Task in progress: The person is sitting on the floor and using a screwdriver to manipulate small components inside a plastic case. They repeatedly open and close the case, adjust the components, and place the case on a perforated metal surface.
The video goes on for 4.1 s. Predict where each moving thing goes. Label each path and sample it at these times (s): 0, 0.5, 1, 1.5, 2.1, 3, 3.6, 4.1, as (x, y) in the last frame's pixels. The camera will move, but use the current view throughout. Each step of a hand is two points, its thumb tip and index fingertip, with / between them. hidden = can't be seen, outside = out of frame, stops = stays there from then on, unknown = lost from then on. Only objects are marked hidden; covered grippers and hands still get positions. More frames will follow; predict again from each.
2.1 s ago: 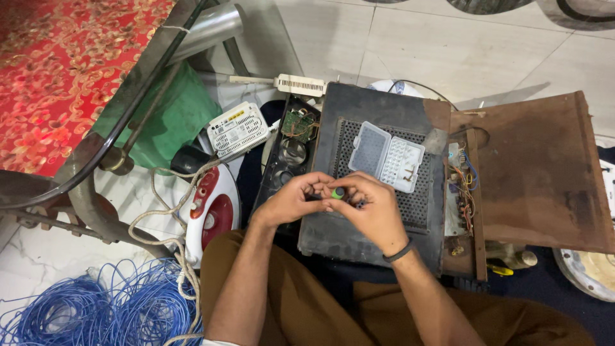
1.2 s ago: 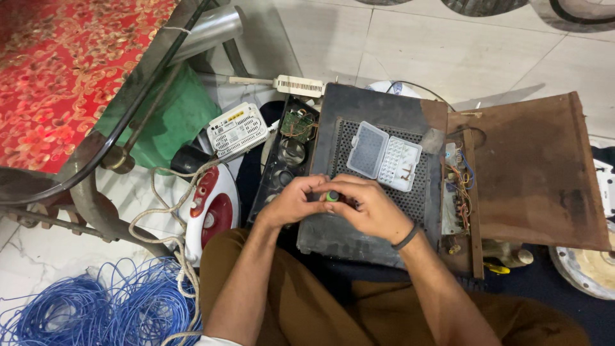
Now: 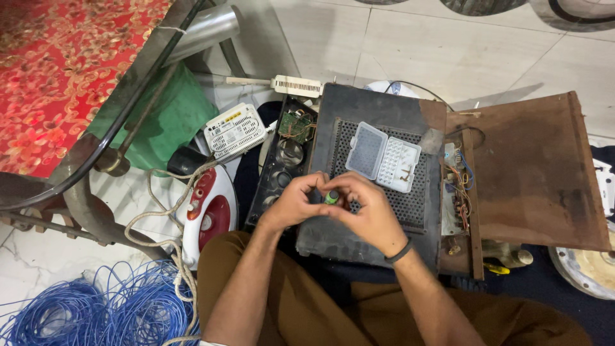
left hand: (333, 212)/(321, 199) (333, 208)/(337, 198) (332, 210)/(317, 198) (330, 210)/(334, 204) (332, 217)/(336, 201) (330, 212)/(319, 203) (329, 205)/(330, 200) (329, 215)/(331, 202)

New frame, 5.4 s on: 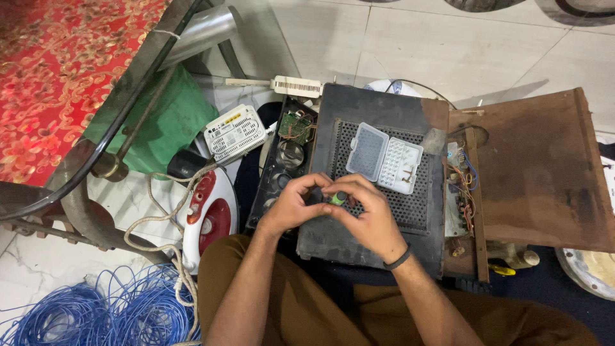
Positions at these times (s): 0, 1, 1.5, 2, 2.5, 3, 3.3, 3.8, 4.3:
green-handled screwdriver: (338, 199) (395, 189) (406, 186) (428, 190) (431, 188) (424, 187) (413, 198) (400, 214) (398, 221)
left hand: (332, 211)/(332, 194) (318, 231)/(323, 219) (335, 210)/(337, 204) (381, 191)/(382, 181) (405, 177)/(413, 169) (354, 175)/(355, 147) (352, 182)/(337, 143) (374, 202)/(367, 155) (378, 210)/(380, 181)
right hand: (327, 210)/(326, 190) (391, 187)/(393, 175) (410, 182)/(409, 170) (443, 174)/(438, 163) (448, 174)/(443, 164) (436, 176)/(434, 166) (420, 184)/(422, 168) (399, 196)/(397, 181) (394, 205)/(388, 191)

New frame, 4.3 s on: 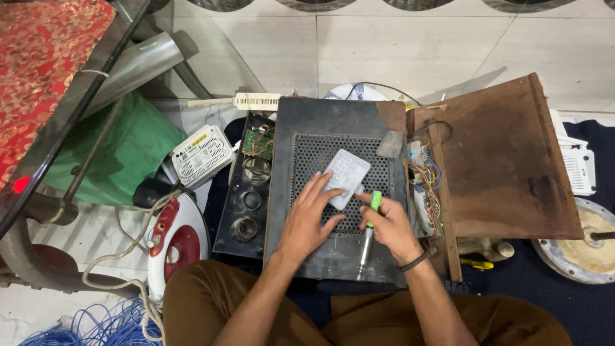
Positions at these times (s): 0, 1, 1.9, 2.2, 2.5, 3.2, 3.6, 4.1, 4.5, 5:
green-handled screwdriver: (370, 227) (363, 232) (359, 228) (358, 228) (355, 224) (349, 233) (353, 232) stops
clear plastic hinged bit case: (344, 178) (342, 179) (330, 179) (312, 172) (289, 168) (330, 190) (337, 191) stops
left hand: (343, 220)/(341, 191) (340, 214)/(339, 196) (333, 210)/(325, 195) (317, 204)/(307, 191) (295, 195)/(285, 185) (322, 220)/(310, 203) (329, 221)/(315, 209) (332, 223)/(321, 210) (332, 221)/(326, 196) (333, 221)/(323, 198)
right hand: (364, 211)/(358, 197) (359, 216)/(356, 191) (357, 208)/(353, 188) (355, 209)/(351, 189) (355, 207)/(348, 193) (345, 208)/(338, 210) (346, 206)/(344, 210) (349, 207)/(347, 209) stops

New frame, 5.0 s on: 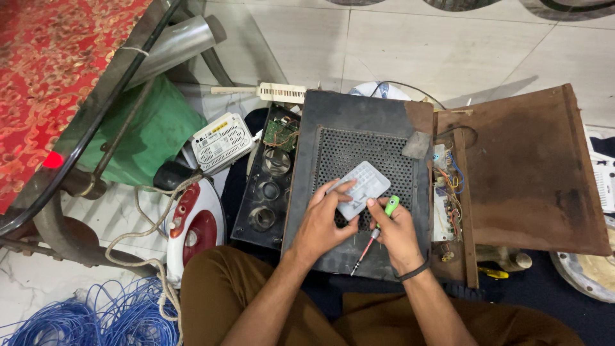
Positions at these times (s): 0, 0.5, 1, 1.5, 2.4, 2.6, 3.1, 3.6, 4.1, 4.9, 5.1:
green-handled screwdriver: (376, 232) (377, 237) (382, 236) (391, 229) (398, 221) (397, 220) (400, 224) (405, 227) (416, 223) (432, 232) (437, 231)
clear plastic hinged bit case: (360, 189) (362, 190) (358, 192) (358, 196) (363, 195) (361, 194) (378, 202) stops
black cabinet with perforated metal grille: (364, 181) (364, 181) (364, 181) (364, 181) (364, 181) (364, 181) (364, 181) (364, 181) (370, 186) (376, 193) (378, 194)
left hand: (355, 219)/(348, 195) (360, 223)/(349, 184) (343, 204)/(340, 178) (341, 202)/(340, 179) (358, 222)/(363, 191) (356, 221)/(359, 190) (375, 242)/(363, 185) (332, 199)/(308, 159) (288, 181)/(297, 164) (318, 194)/(309, 174) (321, 198)/(322, 181)
right hand: (372, 203)/(370, 209) (367, 208)/(366, 185) (370, 207)/(370, 187) (382, 200)/(379, 198) (405, 193)/(399, 201) (405, 192)/(398, 200) (411, 201)/(403, 204) (421, 207)/(409, 207) (437, 203)/(423, 205) (439, 209)/(433, 216) (452, 212)/(439, 214)

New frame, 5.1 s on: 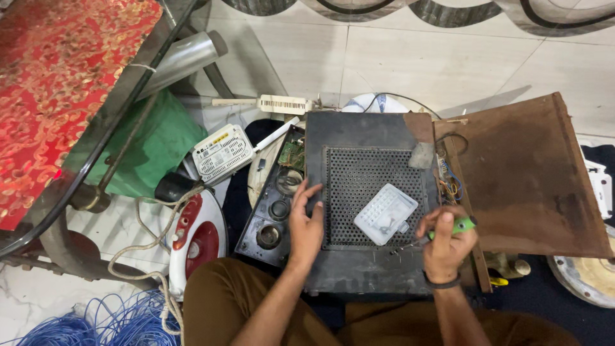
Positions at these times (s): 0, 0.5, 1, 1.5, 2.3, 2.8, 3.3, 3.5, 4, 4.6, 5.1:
green-handled screwdriver: (433, 235) (375, 180) (345, 168) (344, 168) (327, 166) (332, 168) (330, 177) stops
left hand: (320, 203)/(320, 186) (324, 176)/(334, 170) (315, 182)/(322, 176) (315, 181)/(324, 177) (321, 187)/(320, 182) (323, 188)/(322, 181) (325, 190)/(325, 183) (327, 191)/(328, 181) (333, 190)/(335, 181) (336, 190)/(333, 180) (334, 188)/(323, 181)
right hand: (447, 216)/(434, 218) (364, 170)/(369, 172) (327, 161)/(337, 159) (325, 160)/(336, 158) (308, 166)/(320, 165) (319, 175)/(325, 168) (328, 161)/(322, 157) (334, 146)/(325, 172) (332, 155)/(348, 185) (336, 152)/(329, 174) (325, 157)/(322, 161)

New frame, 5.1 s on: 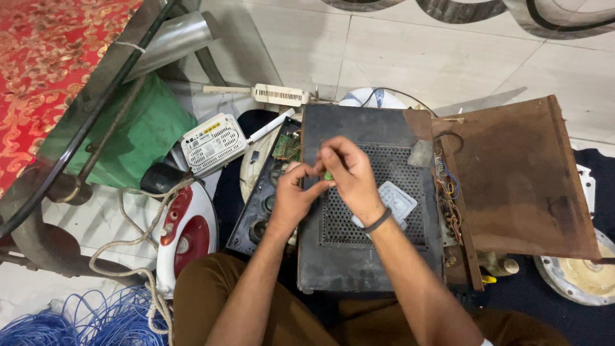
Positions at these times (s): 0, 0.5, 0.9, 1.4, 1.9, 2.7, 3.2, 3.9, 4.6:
green-handled screwdriver: (329, 175) (329, 174) (336, 163) (329, 166) (332, 169) (332, 172) (332, 170) (337, 168) (327, 175)
left hand: (332, 184)/(320, 176) (331, 185)/(332, 173) (325, 182)/(324, 170) (331, 180)/(322, 171) (331, 186)/(327, 169) (329, 186)/(320, 177) (327, 185)/(326, 173) (331, 184)/(326, 170) (331, 186)/(313, 182)
right hand: (326, 152)/(321, 155) (332, 141)/(334, 172) (318, 164)/(326, 153) (329, 171)/(327, 159) (324, 178)/(332, 166) (321, 180)/(335, 173) (328, 181)/(321, 164) (335, 176)/(326, 172) (332, 185)/(325, 146)

